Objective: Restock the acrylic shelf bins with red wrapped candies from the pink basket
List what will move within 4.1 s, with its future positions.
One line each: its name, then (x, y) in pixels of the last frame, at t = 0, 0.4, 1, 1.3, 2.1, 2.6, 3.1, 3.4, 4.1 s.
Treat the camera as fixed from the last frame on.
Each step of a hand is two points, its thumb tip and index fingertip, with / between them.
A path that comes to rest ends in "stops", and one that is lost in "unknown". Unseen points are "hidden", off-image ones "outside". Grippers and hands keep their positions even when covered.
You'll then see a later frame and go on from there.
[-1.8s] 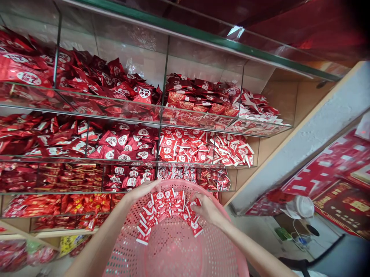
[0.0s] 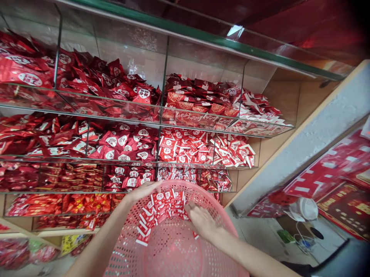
pink plastic basket: (173, 237) (173, 234) (175, 226) (174, 225) (174, 227) (173, 233) (173, 236) stops
red and white wrapped candy: hidden hidden hidden hidden (194, 144) (184, 173) (195, 188) (184, 201) hidden
left hand: (162, 180)/(162, 193) (162, 180)/(161, 193) (162, 182)/(159, 194) (163, 182)/(161, 194) (162, 182)/(160, 193) (163, 183)/(161, 194) (164, 185)/(164, 192) (165, 186)/(165, 192) (163, 189)/(165, 192)
right hand: (188, 222)/(184, 212) (182, 228)/(180, 223) (200, 143)/(200, 146) (195, 138)/(196, 144) (197, 146)/(197, 148) (192, 166)/(192, 171) (191, 180)/(190, 184) (177, 207)/(176, 195) unknown

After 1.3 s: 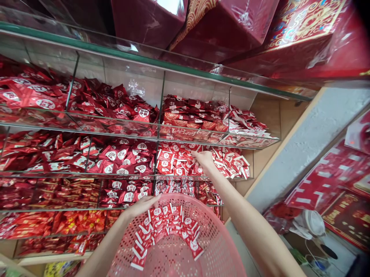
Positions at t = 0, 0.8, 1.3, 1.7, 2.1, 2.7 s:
pink plastic basket: (172, 243) (172, 246) (171, 253) (171, 256) stops
red and white wrapped candy: hidden (191, 157) (182, 186) (193, 201) (182, 216) hidden
left hand: (161, 195)/(159, 209) (160, 196)/(158, 208) (161, 197)/(159, 208) (162, 199)/(162, 207) (163, 200)/(164, 207) (161, 203)/(163, 207)
right hand: (192, 151)/(193, 156) (193, 159)/(193, 161) (189, 178)/(189, 183) (188, 193)/(188, 197) (175, 222)/(174, 209) unknown

